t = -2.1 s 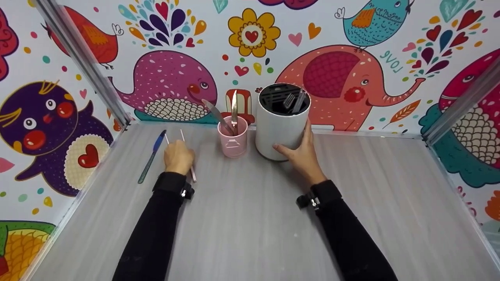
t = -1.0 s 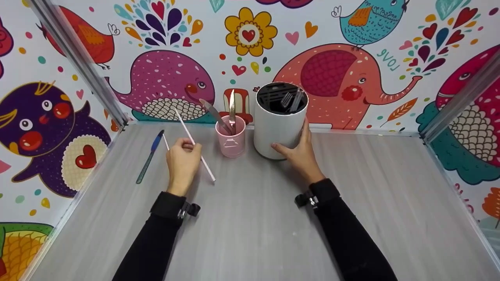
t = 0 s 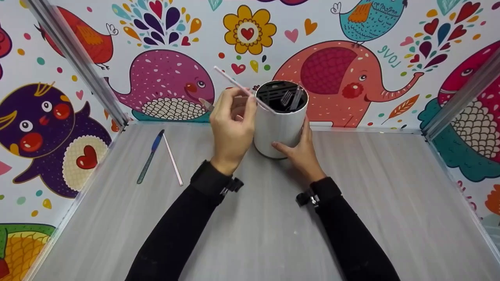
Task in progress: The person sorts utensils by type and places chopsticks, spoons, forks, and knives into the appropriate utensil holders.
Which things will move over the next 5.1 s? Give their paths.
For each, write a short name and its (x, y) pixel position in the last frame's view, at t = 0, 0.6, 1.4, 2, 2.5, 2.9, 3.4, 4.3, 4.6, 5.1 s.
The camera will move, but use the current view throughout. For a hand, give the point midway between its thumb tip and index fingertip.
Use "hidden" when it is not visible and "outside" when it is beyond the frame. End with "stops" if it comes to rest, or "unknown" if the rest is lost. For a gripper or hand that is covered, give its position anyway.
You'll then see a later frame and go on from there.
pink chopstick: (245, 91) (272, 81) (290, 85) (294, 93) (283, 95) stops
pink chopstick: (173, 158) (173, 158) (173, 158) (173, 158) (173, 158) (173, 158) (173, 158) (167, 145) (167, 145) (175, 159)
left hand: (251, 98) (277, 88) (291, 98) (293, 100) (281, 97) (268, 110) (242, 131) (182, 156) (181, 160) (177, 163)

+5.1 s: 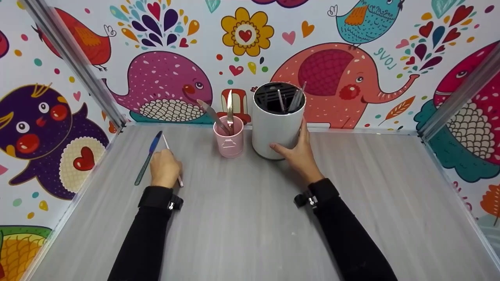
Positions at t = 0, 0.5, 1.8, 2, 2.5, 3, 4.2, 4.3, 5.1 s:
pink chopstick: (173, 160) (190, 160) (220, 135) (229, 126) (237, 103) (256, 81) (294, 84) (294, 87) (292, 93)
left hand: (174, 164) (191, 163) (222, 145) (232, 136) (245, 110) (264, 87) (293, 94) (294, 95) (291, 101)

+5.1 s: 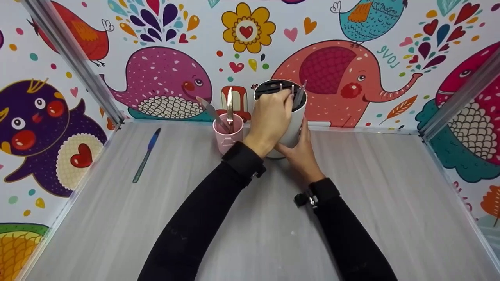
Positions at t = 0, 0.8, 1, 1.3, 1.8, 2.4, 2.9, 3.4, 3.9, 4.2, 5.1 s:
pink chopstick: (293, 91) (285, 98) stops
left hand: (292, 99) (282, 125) (271, 139) (251, 151) (201, 153) (156, 159) (159, 169) (155, 161) (147, 163) (143, 167) (148, 164)

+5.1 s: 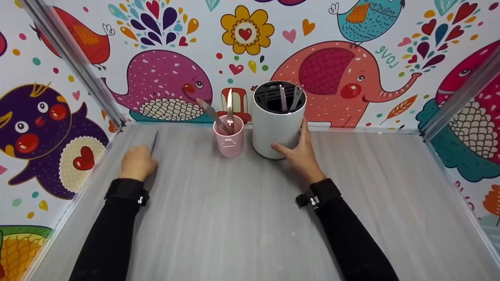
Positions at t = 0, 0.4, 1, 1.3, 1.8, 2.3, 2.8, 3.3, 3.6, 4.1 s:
iridescent blue table knife: (152, 153) (163, 152) (179, 132) (191, 131) (198, 121) (205, 104) (214, 112) (222, 118) (218, 121) (217, 121)
left hand: (149, 166) (160, 166) (180, 145) (193, 144) (203, 134) (211, 118) (219, 126) (223, 131) (220, 132) unknown
right hand: (288, 133) (288, 133) (289, 131) (293, 128) (255, 153) (238, 144) (233, 137) stops

